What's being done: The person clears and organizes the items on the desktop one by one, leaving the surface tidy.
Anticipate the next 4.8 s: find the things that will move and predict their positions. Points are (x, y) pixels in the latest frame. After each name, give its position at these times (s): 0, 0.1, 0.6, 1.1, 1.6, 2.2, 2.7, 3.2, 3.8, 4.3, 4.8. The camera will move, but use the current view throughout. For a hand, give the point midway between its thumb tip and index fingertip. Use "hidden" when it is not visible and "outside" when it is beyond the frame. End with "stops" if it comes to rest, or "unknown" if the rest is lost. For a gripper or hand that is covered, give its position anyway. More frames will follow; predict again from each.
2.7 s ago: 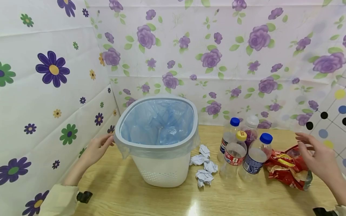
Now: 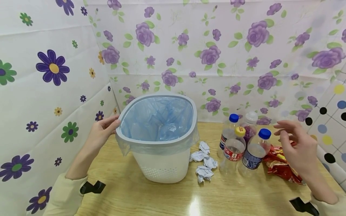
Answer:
right hand: (274, 125) (273, 125) (262, 126) (249, 129) (240, 131) (229, 137) (217, 142) (204, 157) (201, 169) (198, 173) (196, 176)

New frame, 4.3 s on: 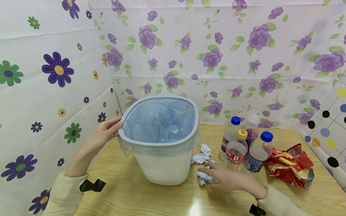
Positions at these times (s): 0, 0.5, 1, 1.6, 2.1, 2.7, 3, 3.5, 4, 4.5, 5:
crumpled white paper ball: (205, 177) (205, 177) (203, 181) (204, 183) (204, 179) (203, 169) (204, 163) (205, 157) (209, 149) (210, 140) (209, 133)
right hand: (200, 175) (198, 178) (197, 181) (199, 184) (200, 180) (199, 166) (199, 160) (201, 154) (205, 147) (206, 138) (205, 130)

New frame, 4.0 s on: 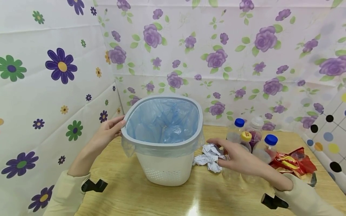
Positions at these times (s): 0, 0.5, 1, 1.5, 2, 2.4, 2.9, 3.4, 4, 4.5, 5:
crumpled white paper ball: (215, 151) (216, 143) (216, 135) (215, 127) (207, 118) (197, 113) hidden hidden hidden hidden hidden
right hand: (208, 149) (210, 139) (209, 131) (207, 123) (202, 115) (193, 110) (184, 109) (194, 113) (207, 116) (207, 124) (203, 134)

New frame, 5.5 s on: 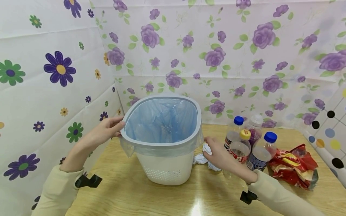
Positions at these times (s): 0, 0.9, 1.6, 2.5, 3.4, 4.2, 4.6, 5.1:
crumpled white paper ball: (201, 159) (201, 159) (197, 165) (199, 163) (203, 158) (206, 152) (207, 149) (208, 146)
right hand: (200, 144) (196, 159) (195, 165) (195, 163) (200, 158) (201, 150) (201, 148) (203, 145)

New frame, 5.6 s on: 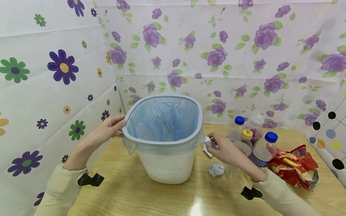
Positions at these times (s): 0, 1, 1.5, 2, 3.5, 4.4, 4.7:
crumpled white paper ball: (210, 142) (213, 133) (214, 127) (215, 123) (210, 115) (201, 110) (195, 112)
right hand: (204, 141) (207, 134) (207, 128) (208, 124) (205, 114) (196, 110) (190, 111)

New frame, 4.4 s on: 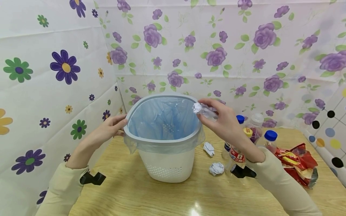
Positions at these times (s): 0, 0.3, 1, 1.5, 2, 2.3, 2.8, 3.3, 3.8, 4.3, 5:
crumpled white paper ball: (201, 109) (196, 111) (187, 112) hidden hidden hidden hidden hidden hidden hidden hidden
right hand: (196, 109) (190, 110) (181, 111) (179, 113) (193, 108) (204, 111) (206, 122) (203, 139) (203, 154) (204, 163) (208, 171)

